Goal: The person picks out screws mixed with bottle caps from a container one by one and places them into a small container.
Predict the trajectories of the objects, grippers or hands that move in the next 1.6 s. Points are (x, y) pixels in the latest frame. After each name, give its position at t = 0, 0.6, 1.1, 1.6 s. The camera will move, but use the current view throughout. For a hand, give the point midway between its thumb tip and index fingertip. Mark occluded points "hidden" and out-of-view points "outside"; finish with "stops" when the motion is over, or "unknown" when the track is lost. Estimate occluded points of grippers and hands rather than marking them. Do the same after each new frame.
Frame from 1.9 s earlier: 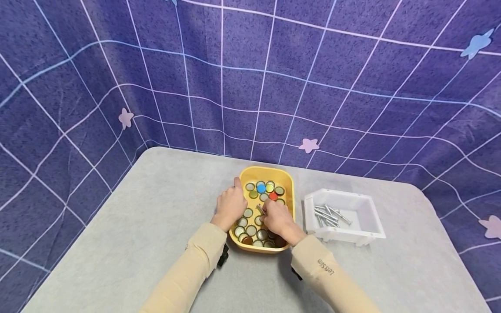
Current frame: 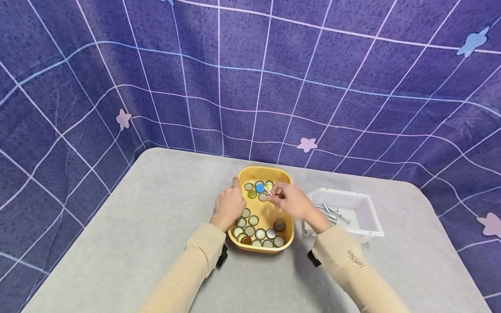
silver screw: (269, 192) (291, 182) (311, 180) (333, 183)
right hand: (263, 199) (286, 189) (307, 188) (328, 190)

